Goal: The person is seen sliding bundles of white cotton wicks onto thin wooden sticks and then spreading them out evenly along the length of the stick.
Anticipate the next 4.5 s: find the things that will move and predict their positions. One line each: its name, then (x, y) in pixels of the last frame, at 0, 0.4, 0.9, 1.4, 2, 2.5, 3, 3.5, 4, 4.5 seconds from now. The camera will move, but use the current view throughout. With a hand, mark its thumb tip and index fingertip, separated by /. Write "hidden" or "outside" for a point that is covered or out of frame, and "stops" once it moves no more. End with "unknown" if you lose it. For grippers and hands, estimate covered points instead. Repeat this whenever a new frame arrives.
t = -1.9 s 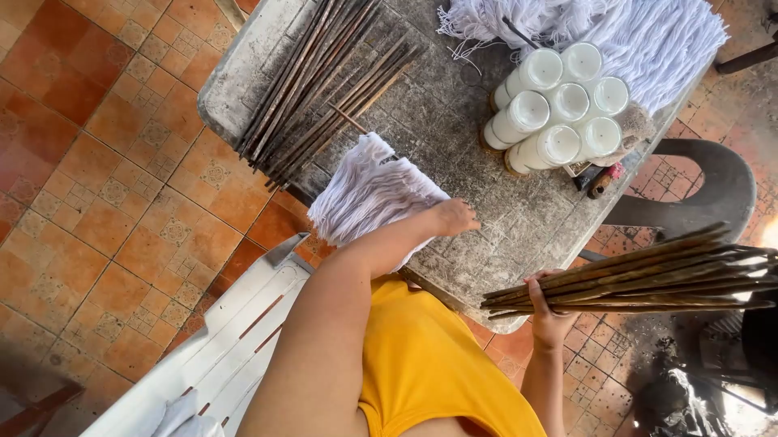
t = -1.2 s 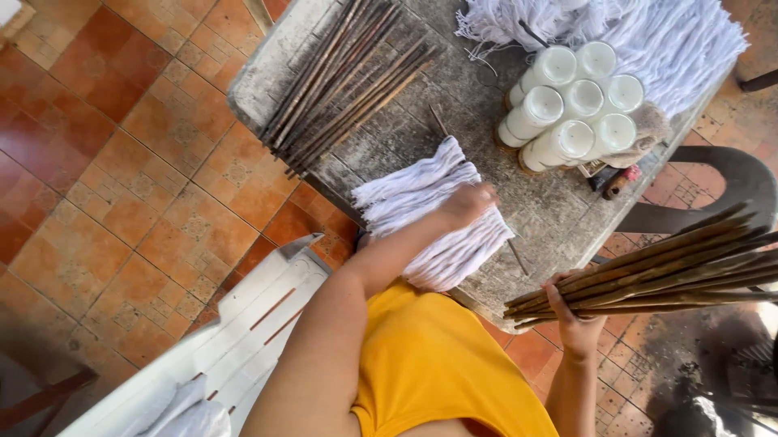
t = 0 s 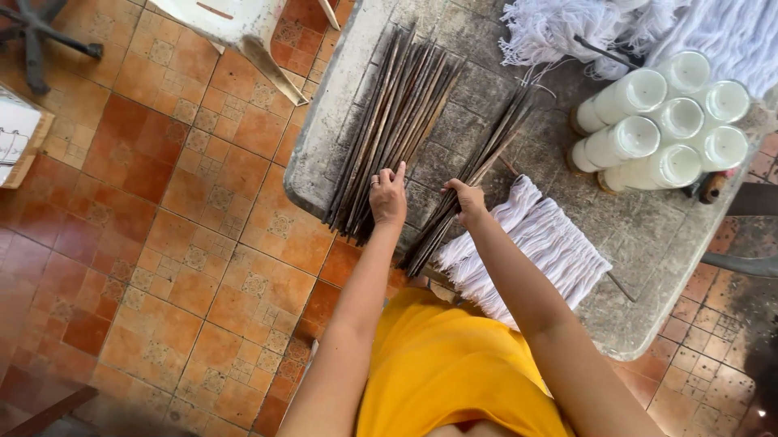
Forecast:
large bundle of thin wooden sticks: (391, 131) (391, 135) (393, 134) (393, 136) (431, 151) (437, 151) (443, 154) (454, 158) (450, 162) (474, 108)
left hand: (400, 186)/(403, 166) (418, 194)/(426, 179) (419, 190)/(418, 169) (414, 188)/(421, 171) (390, 177)/(375, 149) (395, 181)/(384, 154) (410, 179)/(381, 153) (446, 211)/(423, 171) (443, 218)/(421, 184) (449, 203)/(433, 158)
right hand: (445, 185)/(450, 188) (442, 189)/(478, 170) (441, 212)/(472, 188) (440, 217)/(468, 190) (411, 217)/(453, 175) (420, 217)/(452, 180) (452, 195)/(477, 189) (439, 178)/(445, 178) (428, 194)/(437, 190) (415, 186)/(442, 159)

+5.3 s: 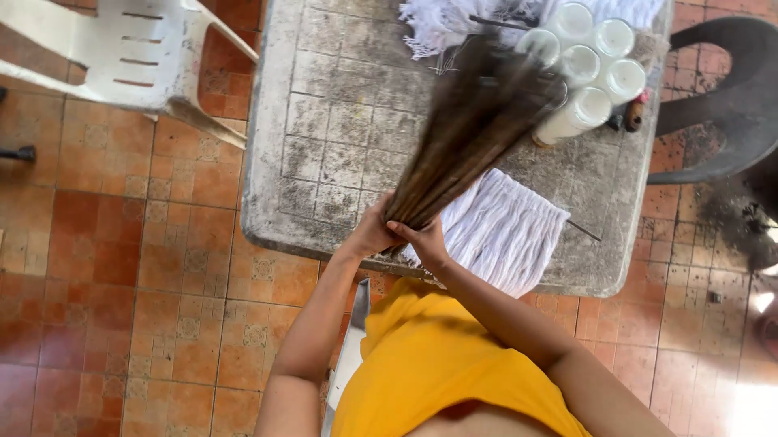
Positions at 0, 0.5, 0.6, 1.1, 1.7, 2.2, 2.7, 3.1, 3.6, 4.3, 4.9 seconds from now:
stick draped with white cotton wicks: (498, 231) (498, 231) (498, 231) (498, 231) (498, 231) (498, 231) (498, 231) (498, 231) (498, 231) (407, 210) (384, 214)
large bundle of thin wooden sticks: (459, 143) (614, 216) (648, 224) (657, 225) (566, 208) (496, 197) (568, 200) (572, 199) (572, 198) (563, 194) (563, 194)
left hand: (410, 232)/(405, 196) (555, 251)/(562, 211) (581, 256)/(587, 217) (618, 262)/(610, 229) (542, 248)/(526, 216) (463, 230)/(459, 198) (551, 237)/(535, 208) (550, 213)/(533, 177) (533, 235)/(530, 205) (340, 123)/(345, 116) (252, 164)/(251, 126)
right hand: (385, 222)/(408, 199) (568, 219)/(567, 222) (596, 223)/(593, 229) (625, 229)/(618, 234) (529, 216)/(529, 221) (458, 201)/(459, 205) (546, 202)/(542, 210) (555, 223)/(583, 237) (544, 249)/(580, 243) (461, 198)/(464, 190) (425, 195)/(429, 193)

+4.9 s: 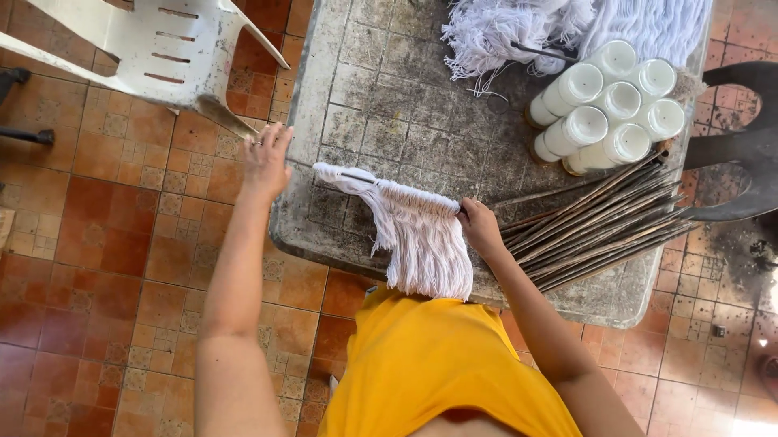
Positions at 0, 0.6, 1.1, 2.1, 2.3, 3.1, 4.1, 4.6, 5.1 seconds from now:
stick draped with white cotton wicks: (416, 231) (429, 262) (451, 322) (447, 252) stops
left hand: (289, 171)/(293, 134) (390, 299)/(385, 288) (384, 363)/(377, 355) (413, 197)/(412, 193) (369, 160)/(364, 152) (420, 166)/(418, 163) unknown
right hand: (457, 214)/(461, 213) (492, 291)/(492, 289) (524, 354)/(522, 346) (501, 415)/(467, 387) outside (512, 299)/(508, 294) unknown

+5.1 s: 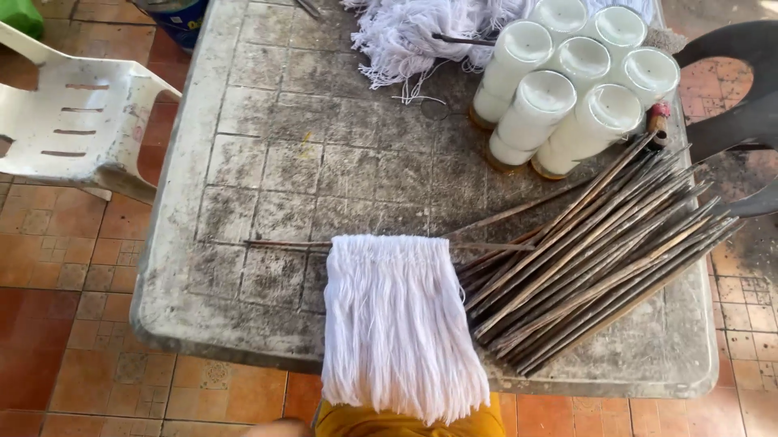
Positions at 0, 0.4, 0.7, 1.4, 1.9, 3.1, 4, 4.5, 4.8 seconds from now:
stick draped with white cotton wicks: (397, 322) (394, 301) (390, 349) outside (367, 316) (393, 323) outside (419, 339) (424, 335)
right hand: (607, 348)/(633, 325) (552, 342)/(593, 315) (463, 366)/(493, 324) outside (455, 410)/(441, 408) (433, 386)/(444, 375) outside (585, 380)/(606, 354) (588, 383)/(619, 368)

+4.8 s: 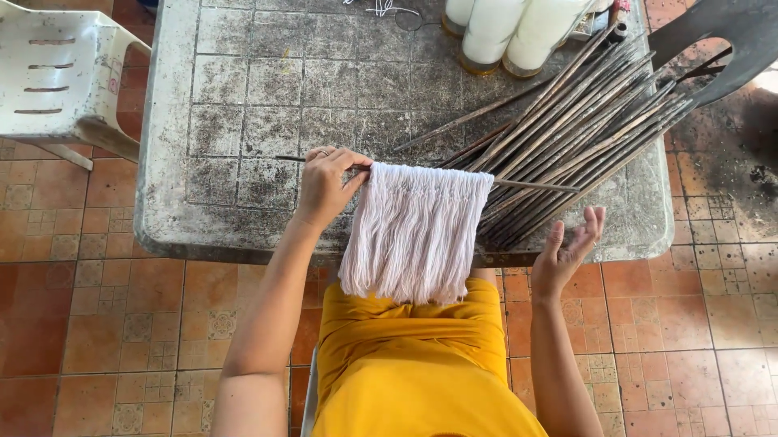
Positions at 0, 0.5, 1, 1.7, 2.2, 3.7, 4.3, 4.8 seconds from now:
stick draped with white cotton wicks: (417, 226) (428, 245) (433, 267) (505, 295) (479, 235) (473, 231) stops
large bundle of thin wooden sticks: (569, 140) (569, 140) (563, 135) (539, 110) stops
left hand: (368, 172)/(369, 166) (374, 217)/(371, 213) (357, 246)/(352, 240) (418, 249)/(411, 243) (437, 182)/(441, 175) (427, 192)/(433, 183) (428, 191)/(433, 188) (424, 194)/(428, 190)
right hand: (564, 221)/(589, 206) (524, 246)/(524, 219) (498, 218)/(556, 182) (496, 205)/(530, 170) (648, 210)/(701, 203) (443, 188)/(439, 167) stops

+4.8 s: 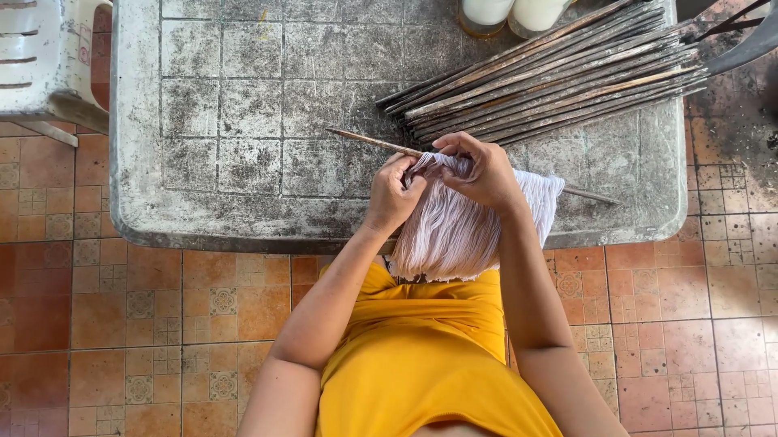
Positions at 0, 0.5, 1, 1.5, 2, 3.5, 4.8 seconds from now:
left hand: (421, 176)/(425, 172) (425, 173)/(427, 164) (419, 176)/(426, 152) (423, 173)/(421, 148) (419, 178)/(418, 145) (385, 269)/(406, 266) (404, 169)/(404, 170)
right hand: (443, 174)/(438, 147) (436, 177)/(430, 146) (444, 185)/(432, 148) (437, 186)/(427, 143) (438, 185)/(426, 147) (432, 175)/(428, 157) (434, 181)/(426, 157)

